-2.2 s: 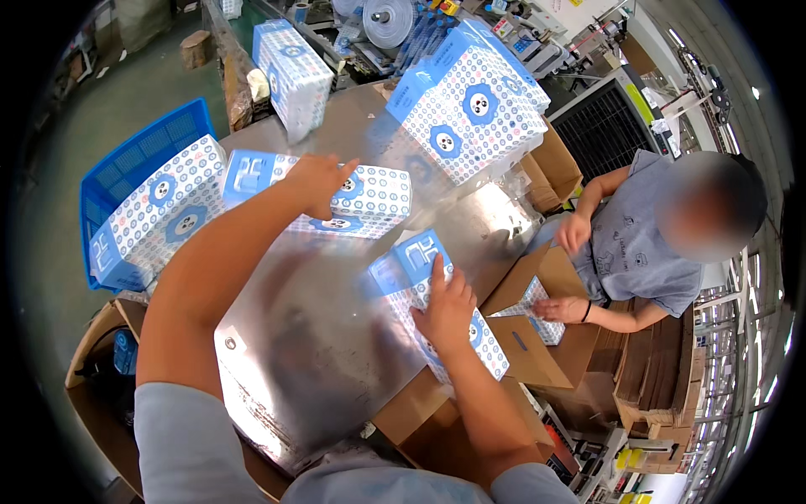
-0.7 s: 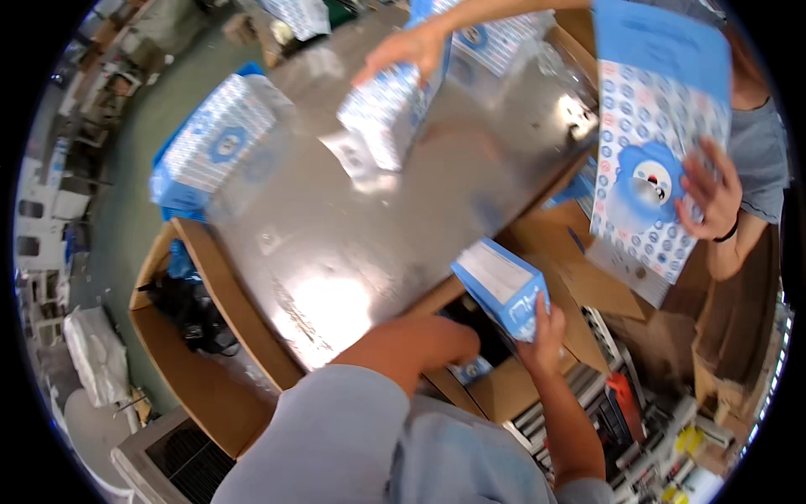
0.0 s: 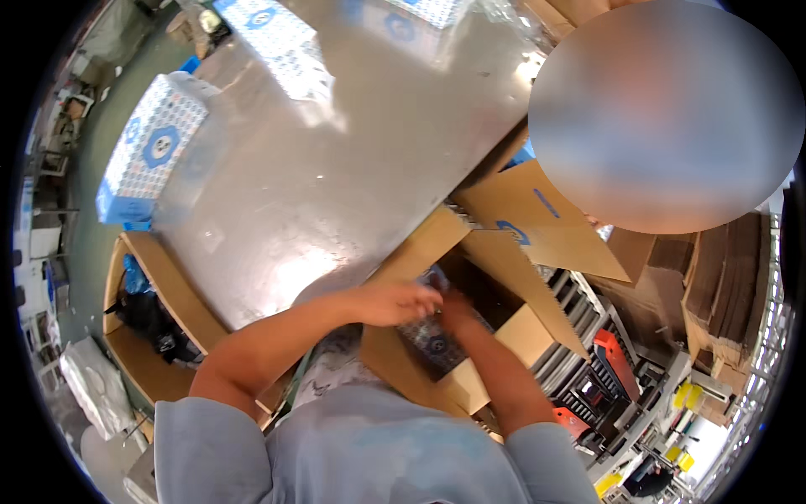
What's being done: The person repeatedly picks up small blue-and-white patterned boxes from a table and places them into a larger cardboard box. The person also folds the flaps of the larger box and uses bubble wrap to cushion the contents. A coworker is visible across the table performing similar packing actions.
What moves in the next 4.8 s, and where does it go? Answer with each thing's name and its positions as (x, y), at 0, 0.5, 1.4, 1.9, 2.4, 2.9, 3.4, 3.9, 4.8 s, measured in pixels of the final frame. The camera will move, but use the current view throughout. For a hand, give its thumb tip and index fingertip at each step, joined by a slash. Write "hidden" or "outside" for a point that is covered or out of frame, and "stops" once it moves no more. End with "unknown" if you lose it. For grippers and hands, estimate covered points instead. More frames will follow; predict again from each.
blue-and-white patterned pack: (435, 328) (451, 312) stops
blue-and-white patterned pack: (277, 44) (277, 44) (277, 44) (277, 44) (277, 44) (277, 44) (277, 44) (324, 141) (640, 341)
blue-and-white patterned pack: hidden hidden (246, 15) (246, 15) (246, 15) (246, 15) (246, 15) (246, 15) (452, 154)
clear plastic wrap: hidden (251, 382) (253, 368) (195, 383) (416, 316) (392, 300) (300, 273) (204, 212) (225, 243)
left hand: (404, 309)/(420, 298) (238, 367)/(231, 373) (264, 360)/(262, 360) (195, 378)/(195, 363) (443, 317)/(448, 282) (417, 289)/(416, 283) (305, 247)/(299, 242) (237, 173)/(218, 150) (422, 114)/(424, 128)
right hand: (441, 313)/(444, 285) (532, 353)/(535, 346) (505, 343)/(508, 345) (440, 353)/(432, 326) (481, 312)/(476, 291) (434, 301)/(429, 279) (431, 297)/(434, 287) (346, 171)/(359, 111) (594, 408)/(645, 389)

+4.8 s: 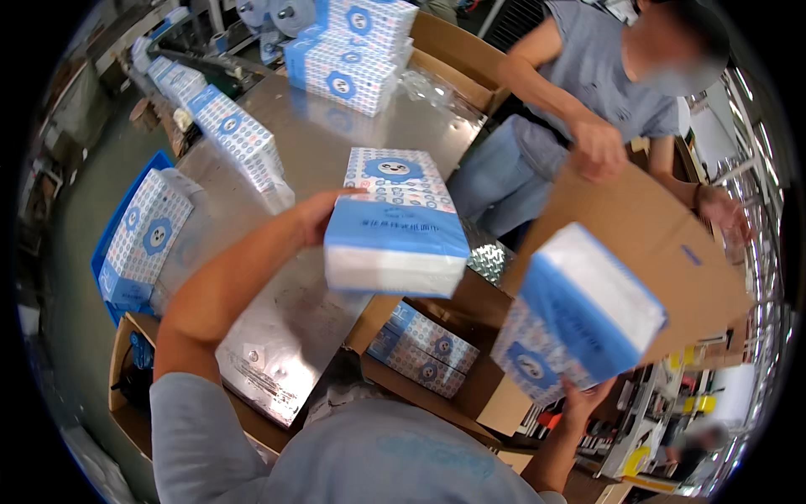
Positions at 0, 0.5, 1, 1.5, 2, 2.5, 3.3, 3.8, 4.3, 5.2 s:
blue-and-white patterned pack: (579, 315) (512, 362) (421, 328) (455, 330) (455, 330) (455, 330) hidden hidden hidden hidden
blue-and-white patterned pack: (394, 220) (418, 388) (436, 386) (430, 382) (430, 382) (430, 382) (430, 382) (430, 382) (430, 382) hidden
blue-and-white patterned pack: (237, 136) (237, 136) (237, 136) (292, 198) (311, 251) (589, 327) (469, 359) (459, 328) (494, 325) hidden
blue-and-white patterned pack: (180, 83) (180, 83) (180, 83) (256, 124) (278, 193) (386, 261) (423, 330) (439, 360) (480, 357) hidden
brown cardboard carton: (441, 353) (441, 353) (441, 353) (441, 353) (441, 353) (441, 353) (441, 353) (441, 353) (500, 364) (590, 374)
clear plastic wrap: (233, 312) (248, 326) (248, 326) hidden hidden hidden hidden hidden hidden hidden
left hand: (367, 197)/(371, 206) (431, 380)/(457, 361) (431, 358)/(430, 353) (263, 148)/(271, 107) (272, 171)/(255, 144) (382, 302)/(372, 254) (461, 370)/(478, 337) (412, 347)/(423, 317) (434, 353)/(438, 317) (533, 368)/(525, 329)
right hand: (564, 381)/(607, 353) (541, 406)/(565, 377) (431, 323)/(423, 303) (315, 257)/(312, 199) (379, 284)/(358, 223) (589, 375)/(629, 351) (519, 386)/(539, 352) (477, 364)/(496, 343) (556, 384)/(561, 385) (577, 361)/(594, 346)

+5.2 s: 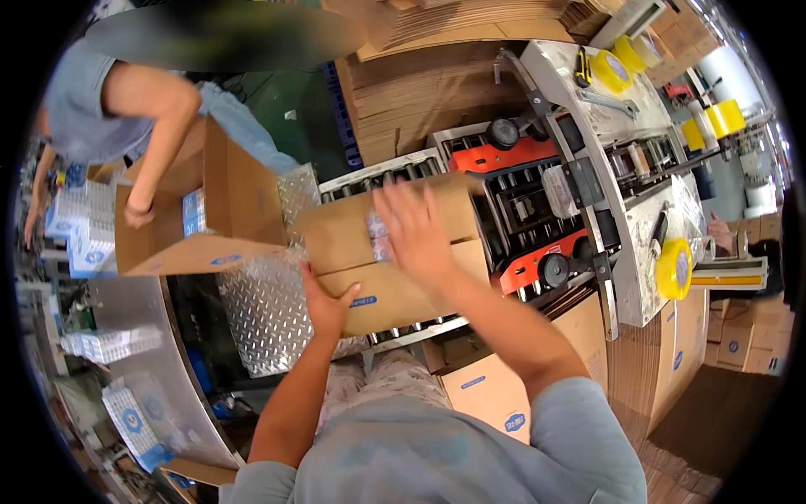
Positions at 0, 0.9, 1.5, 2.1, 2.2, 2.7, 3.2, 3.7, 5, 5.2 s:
brown cardboard carton: (393, 258) (536, 230) (536, 230) (536, 230) (536, 230) hidden hidden hidden hidden hidden
brown cardboard carton: (516, 378) (516, 378) (529, 419) (316, 490) (271, 454) (227, 369) (307, 358) (326, 374) (325, 317) (362, 319)
left hand: (359, 286)/(306, 259) (406, 286)/(390, 258) (321, 347)/(311, 321) (204, 406)/(171, 384) (165, 416)/(142, 404) (171, 367)/(172, 366) (223, 394)/(210, 378) (295, 475)/(292, 428) (240, 367)/(223, 333) (277, 368)/(248, 342)
right hand: (388, 241)/(389, 202) (454, 362)/(482, 339) (441, 406)/(450, 386) unknown

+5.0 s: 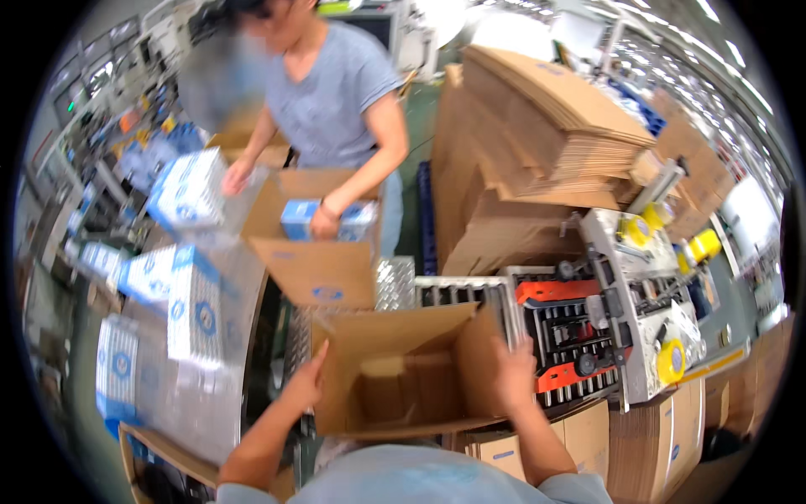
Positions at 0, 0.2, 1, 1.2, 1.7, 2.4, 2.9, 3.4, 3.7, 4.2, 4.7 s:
blue-and-white patterned pack: (149, 275) (149, 275) (149, 275) (116, 276) (205, 309) (239, 268) (428, 248) (327, 360) (353, 395) (336, 391) (315, 385)
blue-and-white patterned pack: (101, 261) (101, 261) (101, 261) (101, 261) (101, 261) (157, 292) (222, 290) (330, 403) hidden hidden hidden
brown cardboard carton: (405, 372) (427, 388) (395, 363) (361, 347) (365, 359) stops
clear plastic wrap: hidden hidden hidden hidden hidden hidden (167, 403) (167, 403) (167, 403) (184, 418) (182, 417)
left hand: (322, 380)/(326, 345) (346, 398)/(327, 368) (120, 335)/(121, 331) (134, 293)/(137, 275) (145, 264)/(141, 242) (170, 294)/(160, 279) (225, 329)/(228, 308) (315, 407)/(330, 396) (211, 402)/(209, 390) (189, 419)/(180, 417) (182, 407)/(180, 414)
right hand: (490, 376)/(491, 350) (521, 387)/(522, 356) (384, 384)/(389, 377) (241, 389)/(244, 384) (208, 330)/(193, 288) (214, 301)/(223, 242) (417, 311)/(465, 256) (364, 380)/(348, 346) (367, 384)/(367, 373) (191, 414)/(183, 410) (269, 366)/(268, 363)

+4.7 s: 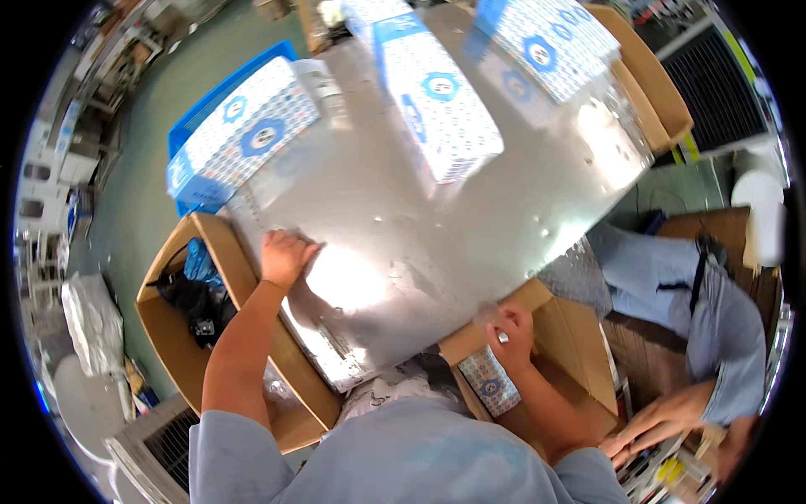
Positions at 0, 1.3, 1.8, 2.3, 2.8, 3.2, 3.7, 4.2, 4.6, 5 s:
blue-and-white patterned pack: (435, 101) (435, 101) (435, 101) (478, 231) (637, 360) (656, 469) (561, 363) (504, 350) (531, 334) (531, 334)
blue-and-white patterned pack: (371, 13) (371, 13) (371, 13) (412, 61) (473, 150) (607, 337) (485, 392) (491, 399) stops
blue-and-white patterned pack: hidden outside outside outside outside outside outside outside (419, 170) (471, 243)
blue-and-white patterned pack: hidden hidden hidden outside outside outside outside outside (384, 44) (471, 122)
clear plastic wrap: (302, 258) (334, 309) (363, 263) hidden hidden hidden hidden hidden hidden hidden
left hand: (313, 246)/(302, 250) (452, 365)/(455, 365) (373, 281)/(370, 256) (391, 73)/(421, 37) (468, 153)/(476, 104) (556, 348)/(574, 293) (498, 374)/(515, 354) (528, 359)/(537, 352) (363, 56)/(397, 28) (464, 140)/(477, 80)
right hand: (490, 326)/(494, 326) (486, 400)/(479, 394) (522, 249)/(548, 216) (512, 275)/(545, 190) (595, 438)/(654, 408) (613, 499)/(633, 495) (561, 395)/(579, 372) (519, 340)/(526, 320) (438, 222)/(474, 163) (469, 286)/(493, 217)

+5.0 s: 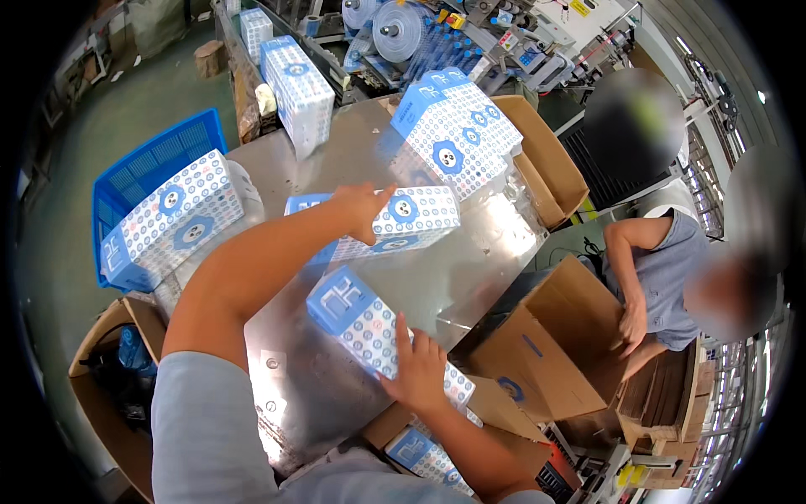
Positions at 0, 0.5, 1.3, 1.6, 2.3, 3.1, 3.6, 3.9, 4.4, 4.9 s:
blue-and-white patterned pack: (384, 338) (579, 427) (484, 432) (473, 414) (473, 410) hidden hidden hidden hidden hidden
blue-and-white patterned pack: (378, 220) (401, 312) (435, 414) (445, 441) (452, 437) hidden hidden hidden hidden hidden
brown cardboard carton: (466, 441) (466, 441) (466, 441) (466, 441) (475, 448) (551, 471) (544, 477) (557, 484) (568, 497) (568, 497)
left hand: (374, 245)/(388, 186) (409, 291)/(419, 305) (452, 448)/(469, 424) (439, 438)/(461, 413) (419, 405)/(427, 375) (500, 469)/(519, 443) (500, 457)/(494, 440) (527, 460)/(527, 446) (441, 454)/(438, 449) (430, 446)/(433, 440)
right hand: (386, 374)/(403, 317) (562, 463)/(580, 434) (505, 460)/(529, 437) (461, 439)/(481, 420) (512, 482)/(512, 477) (558, 451)/(559, 442) (520, 480)/(538, 467) (541, 485)/(554, 474) outside outside

